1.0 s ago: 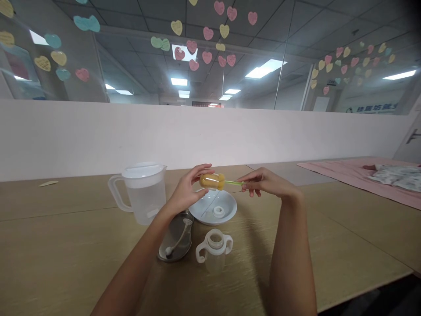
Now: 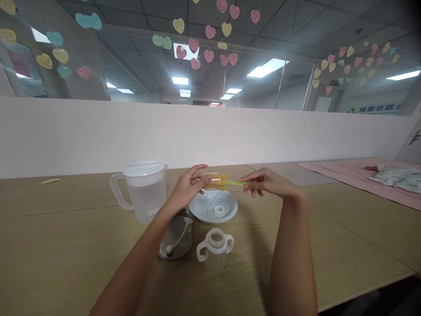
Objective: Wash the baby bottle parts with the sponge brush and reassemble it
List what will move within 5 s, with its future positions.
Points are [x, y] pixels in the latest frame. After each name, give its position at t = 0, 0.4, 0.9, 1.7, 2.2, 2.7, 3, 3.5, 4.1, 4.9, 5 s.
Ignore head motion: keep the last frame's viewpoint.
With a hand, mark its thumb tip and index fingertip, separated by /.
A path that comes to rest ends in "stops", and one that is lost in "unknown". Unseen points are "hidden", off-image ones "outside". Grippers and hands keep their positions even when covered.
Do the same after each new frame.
yellow sponge brush with green handle: [229, 182] [227, 182] [229, 180] [239, 184] [242, 184] [239, 183] [236, 183] [229, 180] [227, 183] [235, 183] [236, 183]
clear plastic bottle cap: [211, 180] [211, 181] [212, 176] [180, 194] [177, 219] stops
clear silicone nipple: hidden hidden hidden hidden hidden [211, 202] [212, 206] [207, 186] [198, 179] [169, 233] [170, 234]
left hand: [211, 179]/[209, 168] [207, 171]/[208, 170] [217, 184]/[216, 170] [179, 200]/[185, 189] [179, 224]/[182, 212] [208, 205]/[213, 206] [207, 209]/[211, 209] [204, 182]/[195, 175] [195, 175]/[188, 173] [172, 227]/[177, 220] [172, 228]/[177, 221]
right hand: [245, 188]/[236, 183] [245, 188]/[236, 184] [245, 187]/[237, 182] [254, 191]/[247, 187] [257, 192]/[249, 188] [256, 191]/[247, 186] [252, 191]/[244, 186] [246, 188]/[238, 183] [242, 191]/[235, 186] [247, 190]/[242, 186] [248, 190]/[243, 186]

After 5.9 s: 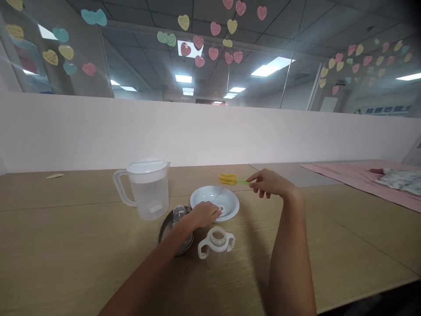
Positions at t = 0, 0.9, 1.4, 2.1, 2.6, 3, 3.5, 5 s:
yellow sponge brush with green handle: [239, 181] [235, 176] [232, 181] [224, 184] [238, 161] [236, 165] [238, 176] [234, 179]
white screw collar ring: [220, 210] [207, 182] [208, 171] [196, 170] [197, 172] [204, 174] [206, 174] [174, 233]
left hand: [221, 212]/[218, 217] [208, 189]/[205, 188] [208, 180]/[197, 182] [195, 176]/[192, 179] [198, 178]/[191, 182] [202, 180]/[196, 184] [202, 182]/[198, 187] [192, 218]/[191, 217]
right hand: [251, 188]/[247, 183] [248, 184]/[242, 180] [244, 187]/[239, 185] [239, 189]/[232, 185] [247, 172]/[243, 168] [243, 173]/[239, 169] [244, 182]/[242, 180] [245, 185]/[242, 184]

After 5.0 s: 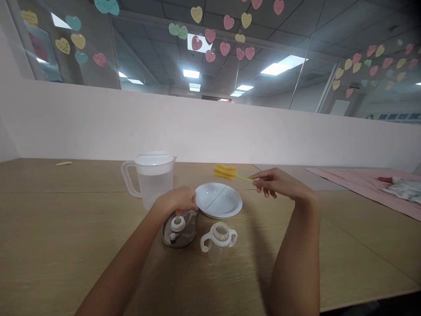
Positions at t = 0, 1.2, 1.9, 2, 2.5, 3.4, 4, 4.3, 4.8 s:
yellow sponge brush with green handle: [240, 176] [250, 157] [222, 176] [220, 176] [257, 175] [247, 211] [247, 209] stops
clear baby bottle with white handles: [219, 242] [201, 173] [204, 180] [198, 176] [194, 174] [231, 236] stops
thin wire straw brush: [216, 198] [216, 198] [216, 198] [216, 198] [216, 198] [216, 198] [216, 198] [221, 201] [237, 174]
left hand: [197, 212]/[195, 210] [210, 180]/[206, 163] [210, 183]/[215, 172] [207, 181]/[212, 169] [200, 180]/[210, 172] [244, 246]/[243, 204] unknown
right hand: [252, 183]/[248, 182] [267, 167]/[261, 162] [231, 179]/[225, 179] [233, 178]/[228, 178] [275, 178]/[270, 176] [247, 210]/[248, 209] [220, 198]/[216, 196] [220, 201]/[219, 201] [232, 181]/[229, 181]

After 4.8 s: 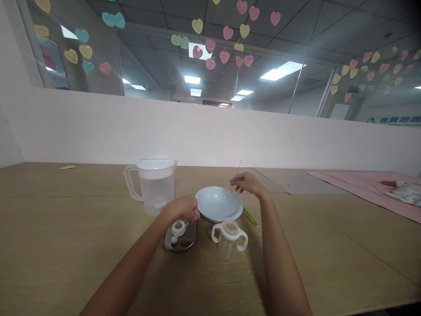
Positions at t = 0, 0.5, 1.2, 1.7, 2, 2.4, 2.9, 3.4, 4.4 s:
weighted straw with round disc: [187, 226] [217, 187] [212, 181] [214, 183] [215, 185] [216, 185] [217, 185] [217, 184] [219, 186]
thin wire straw brush: [237, 178] [258, 148] [244, 152] [246, 154] [244, 153] [246, 153] [248, 153] [249, 155] [240, 166]
left hand: [190, 224]/[192, 223] [218, 181]/[219, 181] [215, 177]/[218, 178] [218, 178]/[221, 179] [218, 181]/[222, 182] [219, 181]/[224, 183] [220, 180]/[221, 188] [220, 180]/[223, 185] [222, 184]/[227, 183]
right hand: [232, 185]/[230, 185] [247, 159]/[244, 147] [232, 160]/[228, 156] [234, 163]/[228, 161] [233, 163]/[225, 162] [234, 163]/[226, 161] [234, 163]/[225, 163] [236, 164]/[226, 164] [249, 152]/[245, 137]

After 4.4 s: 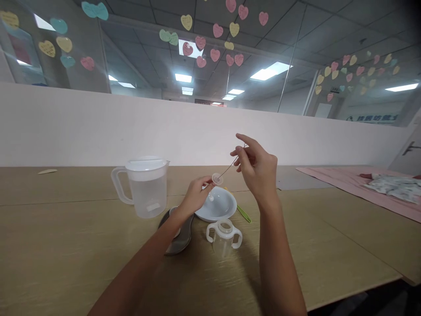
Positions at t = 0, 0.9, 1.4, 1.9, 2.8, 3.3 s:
weighted straw with round disc: [212, 186] [206, 173] [226, 179] [219, 191] [211, 205] [221, 187]
thin wire straw brush: [232, 165] [212, 166] [257, 168] [239, 179] [228, 186] hidden
left hand: [216, 183]/[221, 182] [213, 173]/[216, 170] [230, 181]/[234, 180] [223, 191]/[226, 190] [212, 204]/[214, 208] [224, 188]/[226, 190]
right hand: [241, 150]/[237, 135] [214, 159]/[207, 153] [292, 153]/[284, 135] unknown

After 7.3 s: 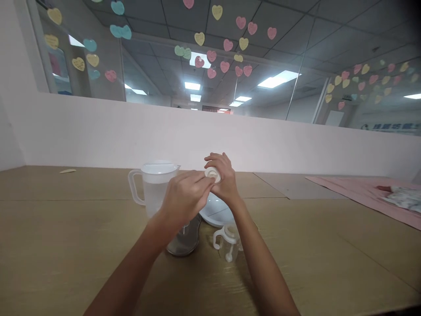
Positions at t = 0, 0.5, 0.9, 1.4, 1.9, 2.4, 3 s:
clear silicone nipple: [211, 176] [224, 171] [238, 180] [227, 206] [222, 211] [221, 215] [221, 215]
white screw collar ring: [213, 175] [231, 170] [239, 185] [228, 212] [223, 217] [222, 220] [222, 221]
clear baby bottle with white handles: [228, 243] [228, 243] [230, 237] [222, 234] [220, 235] stops
weighted straw with round disc: [231, 248] [231, 248] [232, 234] [224, 233] hidden hidden hidden
left hand: [207, 183]/[210, 187] [221, 186]/[224, 182] [235, 246]/[225, 217] [226, 238]/[218, 218] [225, 237]/[215, 216] stops
right hand: [204, 176]/[203, 172] [221, 172]/[222, 170] [232, 176]/[237, 184] [220, 208]/[221, 208] [223, 213]/[217, 210] [220, 215]/[212, 212] [221, 218]/[211, 207]

